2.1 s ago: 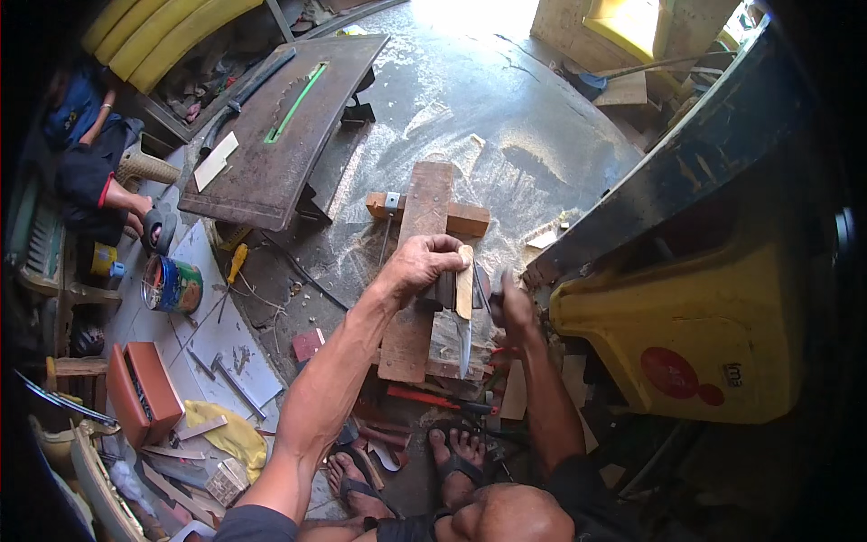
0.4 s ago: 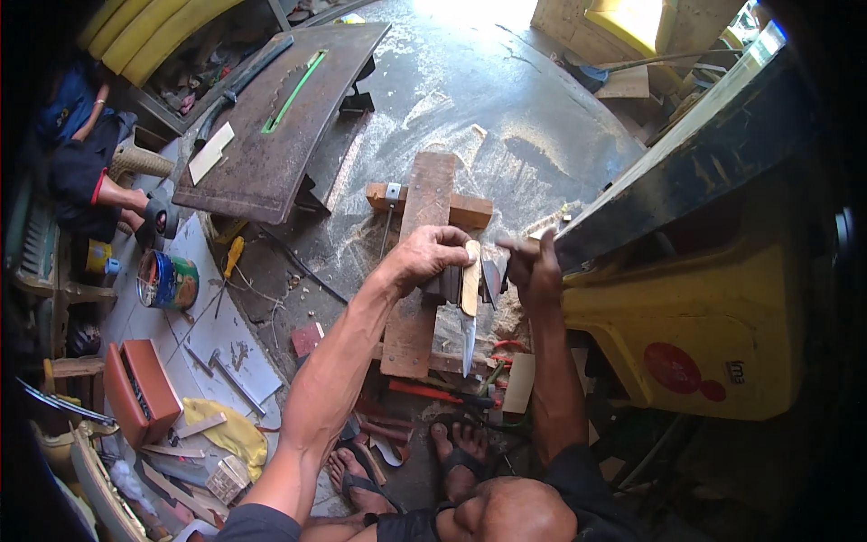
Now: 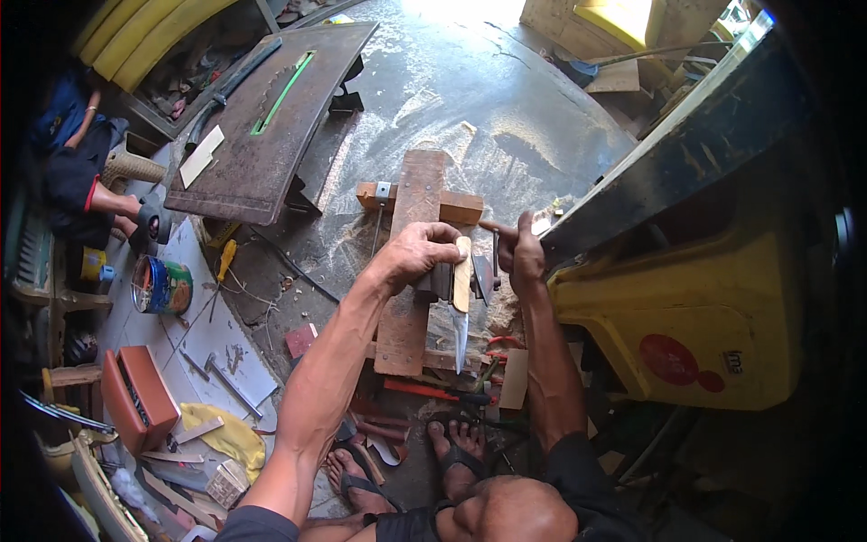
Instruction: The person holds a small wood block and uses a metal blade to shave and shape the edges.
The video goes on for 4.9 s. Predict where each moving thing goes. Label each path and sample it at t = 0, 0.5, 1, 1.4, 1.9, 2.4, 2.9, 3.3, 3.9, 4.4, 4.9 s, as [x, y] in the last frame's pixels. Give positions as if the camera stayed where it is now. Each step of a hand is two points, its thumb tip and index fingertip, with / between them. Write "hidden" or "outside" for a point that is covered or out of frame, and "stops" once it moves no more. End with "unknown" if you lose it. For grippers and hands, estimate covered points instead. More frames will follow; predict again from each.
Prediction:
metal vise crank handle: [494, 257] [487, 258] [494, 271] [490, 257] [488, 266] [494, 301] [498, 302] [505, 275] [481, 293] [506, 276] [503, 255]
right hand: [528, 212]/[482, 235] [523, 218]/[482, 247] [523, 220]/[485, 260] [519, 222]/[480, 253] [507, 235]/[483, 267] [517, 276]/[484, 303] [530, 290]/[492, 315] [533, 244]/[493, 267] [540, 282]/[505, 290] [541, 254]/[501, 268] [525, 232]/[491, 251]

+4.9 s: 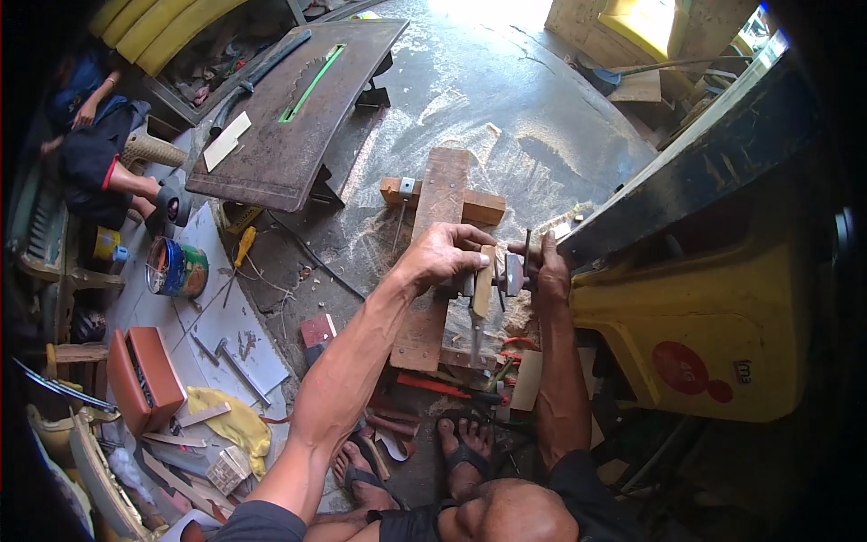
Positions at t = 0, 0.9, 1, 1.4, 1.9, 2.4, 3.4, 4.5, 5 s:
metal vise crank handle: [526, 256] [523, 248] [523, 249] [521, 251] [525, 255] [530, 289] [524, 294] [515, 295] [534, 281]
left hand: [490, 261]/[494, 248] [492, 244]/[492, 236] stops
right hand: [548, 234]/[513, 251] [526, 236]/[511, 243] [526, 236]/[511, 243] [522, 237]/[507, 245] [524, 235]/[510, 232] [543, 262]/[517, 286] [541, 284]/[518, 306] [533, 285]/[512, 292] [542, 253]/[520, 272]

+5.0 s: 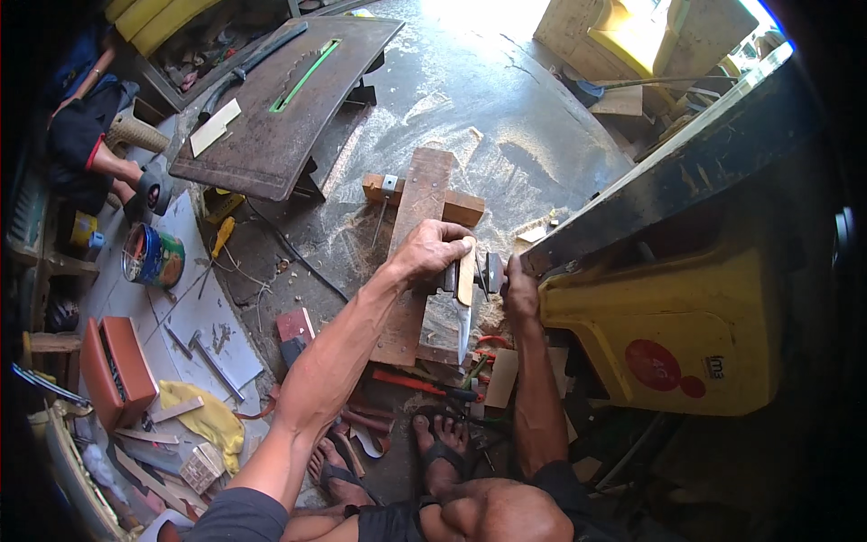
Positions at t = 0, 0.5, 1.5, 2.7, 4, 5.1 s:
metal vise crank handle: [505, 282] [502, 272] [481, 262] [493, 306] [498, 275] [488, 307]
right hand: [515, 255]/[492, 273] [506, 260]/[502, 266] [487, 249]/[476, 248] [491, 329]/[481, 337] [491, 255]/[481, 257] [489, 323]/[478, 339]

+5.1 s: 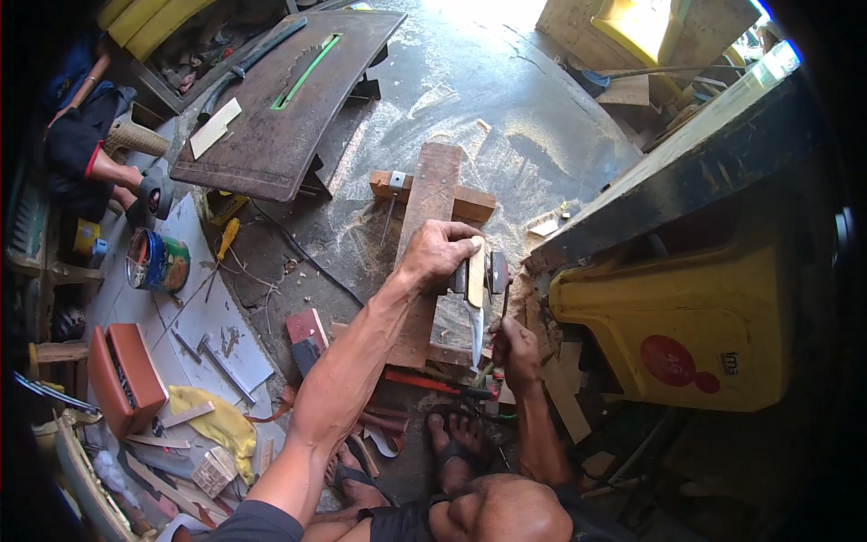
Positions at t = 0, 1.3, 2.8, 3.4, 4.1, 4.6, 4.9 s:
knife with wooden handle: [475, 299] [473, 298] [463, 299] [464, 299] [460, 297] [454, 303] [458, 308]
metal vise crank handle: [505, 304] [507, 262] [501, 267] [497, 307] [479, 256] [478, 292] [485, 294]
right hand: [506, 319]/[496, 336] [501, 227]/[498, 229] [504, 242]/[504, 245] [491, 328]/[480, 335] [486, 248]/[474, 257] [485, 285]/[469, 276] [488, 289]/[471, 290]

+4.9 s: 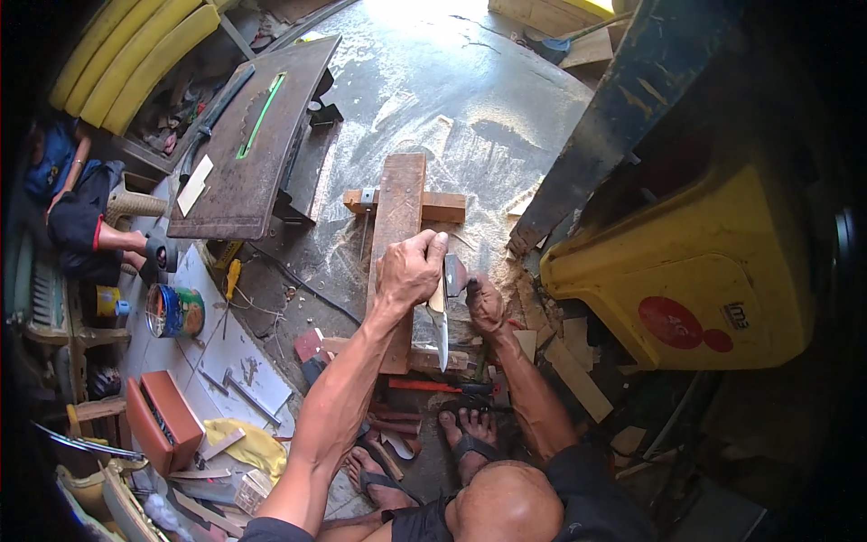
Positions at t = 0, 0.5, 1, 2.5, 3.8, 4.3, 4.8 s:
knife with wooden handle: [438, 305] [435, 303] [426, 305] [421, 308] [419, 310] stops
metal vise crank handle: [471, 286] [471, 302] [469, 306] [478, 285] [463, 283] stops
left hand: [444, 235]/[438, 246] [441, 232]/[436, 249] [435, 236]/[426, 253] stops
right hand: [470, 280]/[458, 284] [471, 311]/[463, 318] [461, 336]/[468, 290] [485, 267]/[482, 266] [456, 300]/[444, 256] [463, 303]/[451, 257] [456, 285]/[455, 279]

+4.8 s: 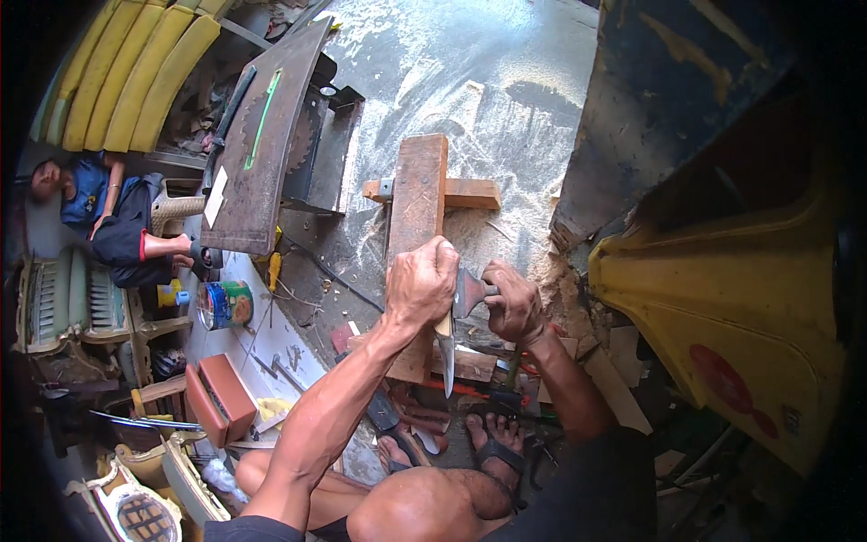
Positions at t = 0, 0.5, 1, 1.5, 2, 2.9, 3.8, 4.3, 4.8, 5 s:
knife with wooden handle: [444, 325] [449, 320] [453, 306] [448, 310] [443, 316] [451, 322] [446, 321] [460, 316] [478, 306] [480, 303]
metal vise crank handle: [493, 293] [494, 296] [496, 296] [495, 310] [493, 306] [494, 313] [489, 320] [493, 248] [509, 248] [512, 249]
left hand: [450, 241]/[446, 257] [450, 238]/[447, 253] [433, 225]/[447, 239] [446, 236]/[457, 245] [431, 230]/[446, 245] [488, 231]/[472, 261] [446, 225]/[464, 242] [458, 223]/[473, 239] [479, 260]/[485, 245] [480, 263]/[489, 240]
right hand: [484, 291]/[488, 279] [493, 280]/[492, 299] [498, 281]/[484, 305] [495, 340]/[505, 299] [491, 333]/[484, 323] [493, 332]/[484, 348] [476, 340]/[482, 271] [493, 244]/[500, 279] [501, 252]/[498, 240] [506, 252]/[499, 235]

